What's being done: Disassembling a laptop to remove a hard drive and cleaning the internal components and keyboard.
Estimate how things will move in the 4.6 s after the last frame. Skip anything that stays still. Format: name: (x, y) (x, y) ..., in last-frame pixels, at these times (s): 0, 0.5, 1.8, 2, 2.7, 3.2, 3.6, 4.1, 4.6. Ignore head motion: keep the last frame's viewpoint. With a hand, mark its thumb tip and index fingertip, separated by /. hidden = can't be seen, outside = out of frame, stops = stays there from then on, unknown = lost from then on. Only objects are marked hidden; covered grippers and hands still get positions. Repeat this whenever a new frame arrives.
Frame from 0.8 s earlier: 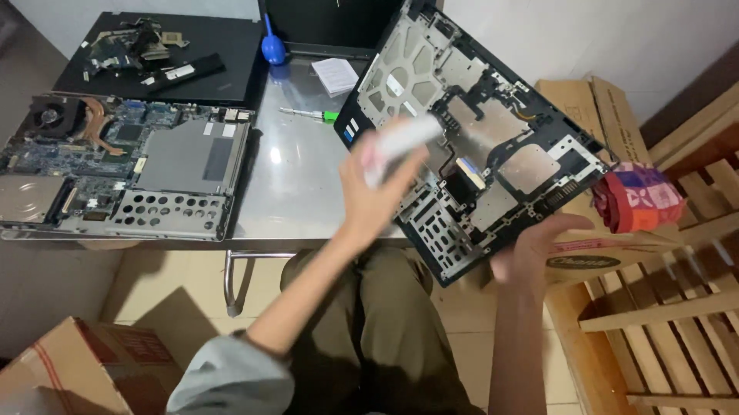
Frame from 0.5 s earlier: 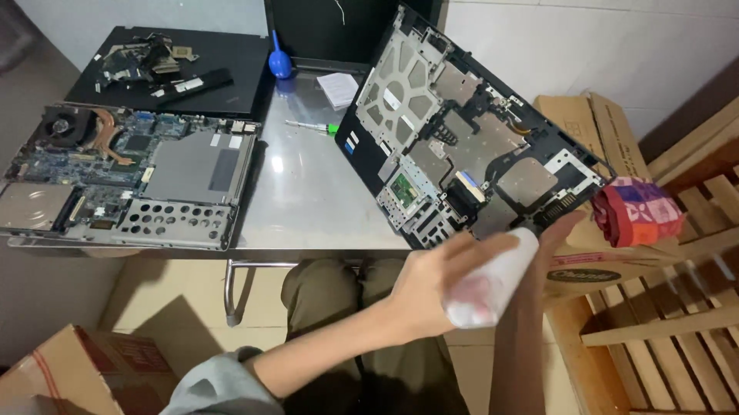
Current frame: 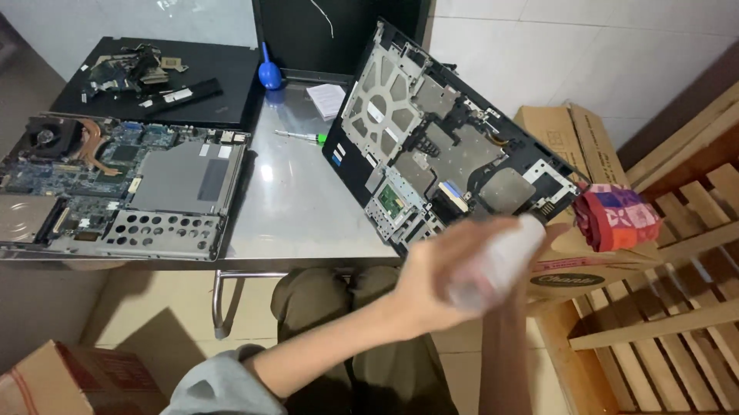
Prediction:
black laptop palmrest frame: (448, 156) (442, 148) (432, 173) (435, 190) (398, 235) (373, 208) stops
white and pink cleaning brush: (497, 265) (523, 234) (437, 198) (335, 137) (218, 229) (149, 164) (150, 177) stops
green-handled screwdriver: (305, 136) (305, 136) (305, 136) (305, 136) (305, 136) (305, 136) (305, 136) (305, 134) (408, 104)
left hand: (506, 274)/(497, 225) (523, 239)/(517, 210) (453, 203)/(445, 170) (367, 146)/(350, 134) (228, 204)/(219, 202) (161, 189)/(140, 144) (272, 222)/(278, 214) (295, 252)/(296, 246) (298, 256)/(296, 250)
right hand: (545, 209)/(528, 203) (551, 224)/(546, 221) (560, 221)/(535, 194) (558, 225)/(530, 196) (514, 182)/(514, 188) (441, 169)/(462, 150) (344, 139)/(343, 125) (341, 143)/(352, 138) (462, 88)/(465, 83)

